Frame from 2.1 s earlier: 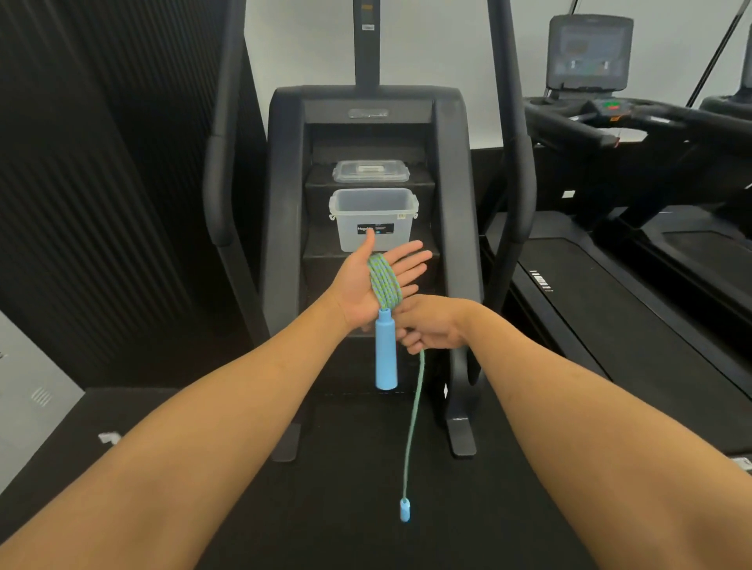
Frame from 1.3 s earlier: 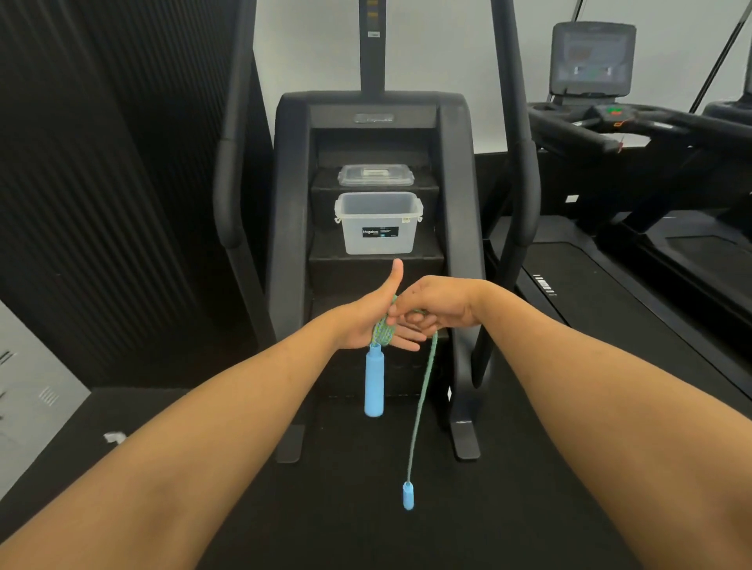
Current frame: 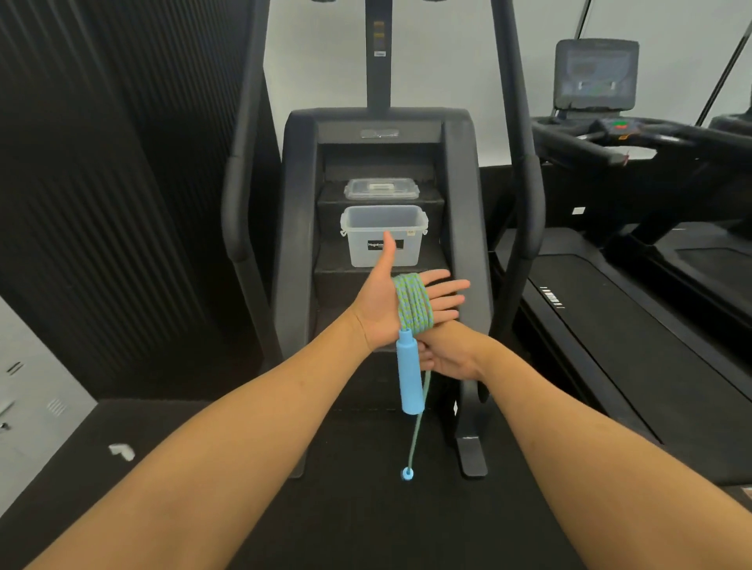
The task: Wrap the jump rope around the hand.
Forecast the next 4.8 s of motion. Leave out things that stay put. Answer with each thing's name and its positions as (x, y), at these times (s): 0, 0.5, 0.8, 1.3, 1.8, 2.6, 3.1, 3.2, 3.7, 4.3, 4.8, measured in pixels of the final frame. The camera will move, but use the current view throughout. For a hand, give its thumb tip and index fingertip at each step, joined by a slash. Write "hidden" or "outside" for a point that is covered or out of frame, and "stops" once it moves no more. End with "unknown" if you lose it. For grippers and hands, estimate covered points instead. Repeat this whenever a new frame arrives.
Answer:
green jump rope with blue handles: (412, 306) (396, 330) (390, 341) (402, 321) (396, 302) (403, 316) (396, 285) (391, 296) (391, 358) (381, 360) (391, 345)
left hand: (400, 233)/(456, 280) (405, 265)/(438, 318) (418, 277)/(438, 357) (420, 247)/(481, 315) (393, 244)/(423, 281) (424, 252)/(468, 315) (383, 227)/(423, 256) (388, 239)/(414, 275) (422, 297)/(426, 379) (430, 353)/(407, 354) (438, 337)/(416, 339)

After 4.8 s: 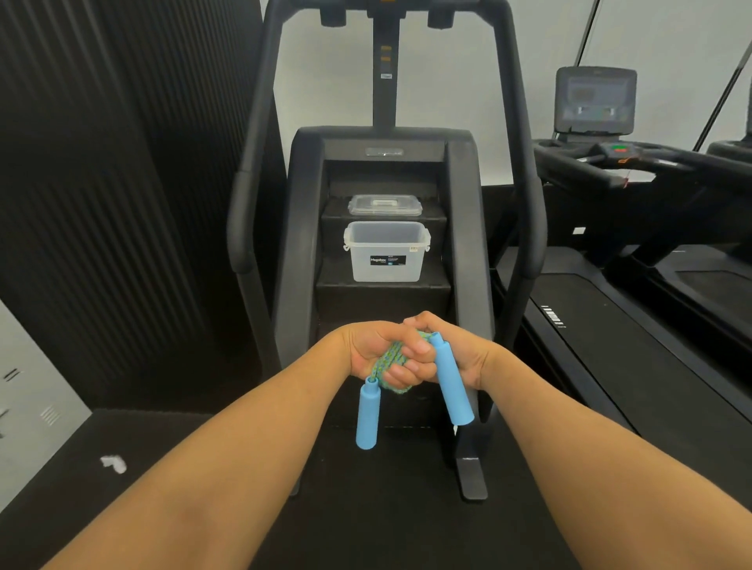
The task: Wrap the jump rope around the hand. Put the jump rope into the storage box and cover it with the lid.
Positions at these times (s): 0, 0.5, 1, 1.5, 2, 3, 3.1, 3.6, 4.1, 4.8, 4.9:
green jump rope with blue handles: (394, 362) (399, 364) (398, 362) (402, 328) (421, 298) (401, 239) (397, 227) (394, 179) (389, 197) (384, 243) (384, 249)
left hand: (442, 356)/(419, 357) (447, 351)/(429, 359) (425, 339)/(414, 351) (410, 321)/(417, 328) (409, 295)/(409, 288) (389, 240)/(390, 241) (385, 227)/(387, 228) (383, 178)/(389, 178) (384, 194)/(388, 191) (380, 243)/(381, 245) (379, 249)/(379, 251)
right hand: (400, 323)/(389, 348) (411, 324)/(398, 348) (408, 325)/(399, 347) (406, 332)/(401, 326) (430, 306)/(436, 299) (409, 237)/(416, 238) (405, 225)/(411, 227) (401, 180)/(402, 183) (392, 199)/(390, 203) (389, 241)/(392, 241) (387, 246)/(391, 247)

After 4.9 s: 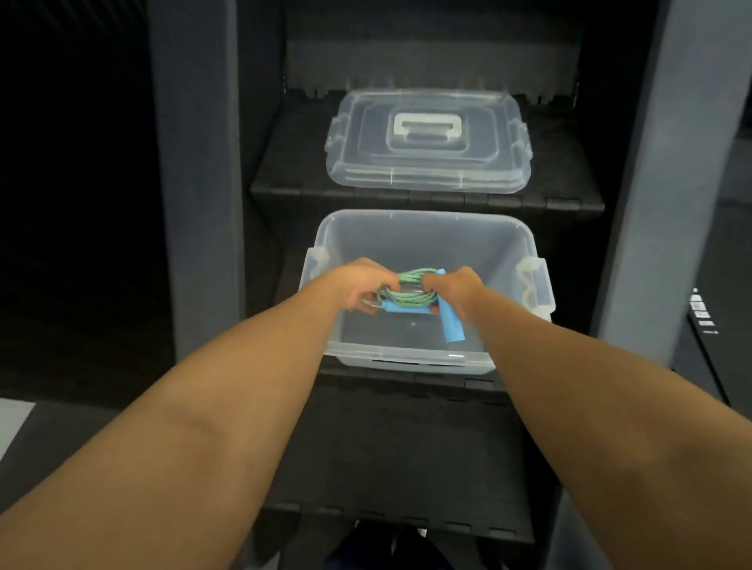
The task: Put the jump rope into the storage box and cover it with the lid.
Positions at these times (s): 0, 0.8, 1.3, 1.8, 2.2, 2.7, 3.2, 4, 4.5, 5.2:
clear plastic lid with white handle: (428, 140) (428, 140) (428, 140) (428, 140) (425, 138) (425, 150) (420, 165) (421, 262) (422, 281) (430, 275)
left hand: (398, 294)/(399, 289) (398, 297)/(400, 293) (417, 286)/(389, 293) (394, 185)/(397, 195) (337, 114)/(351, 115) (342, 109)/(328, 131) (345, 122)/(321, 134) (326, 222)/(306, 235) (320, 249)/(303, 260) (336, 233)/(307, 245)
right hand: (421, 285)/(430, 290) (419, 294)/(441, 288) (413, 284)/(439, 287) (446, 200)/(437, 196) (490, 133)/(506, 121) (491, 120)/(528, 113) (510, 106)/(526, 136) (527, 230)/(538, 235) (528, 249)/(540, 254) (535, 249)/(544, 257)

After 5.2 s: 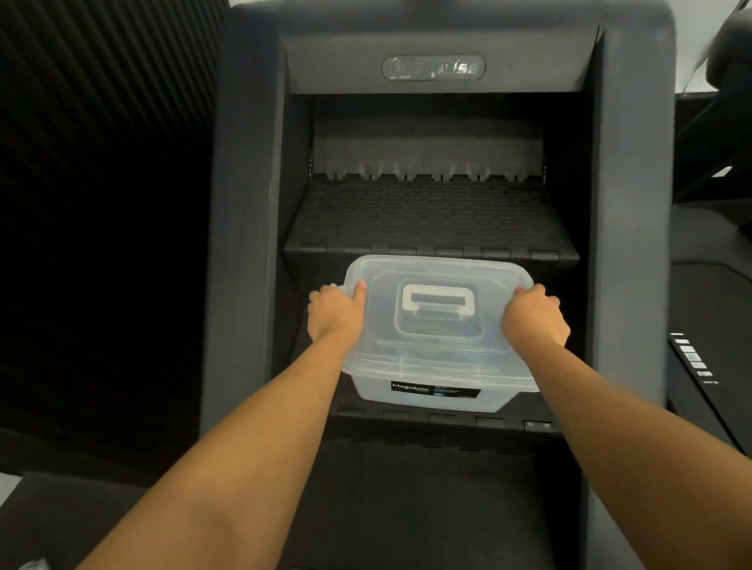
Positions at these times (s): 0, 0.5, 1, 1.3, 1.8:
left hand: (358, 281)/(331, 293) (359, 281)/(343, 298) (431, 300)/(434, 271) (457, 314)/(466, 280) (457, 315)/(458, 270)
right hand: (526, 290)/(535, 298) (525, 294)/(534, 297) (524, 285)/(537, 283) (517, 277)/(527, 308) (521, 282)/(538, 307)

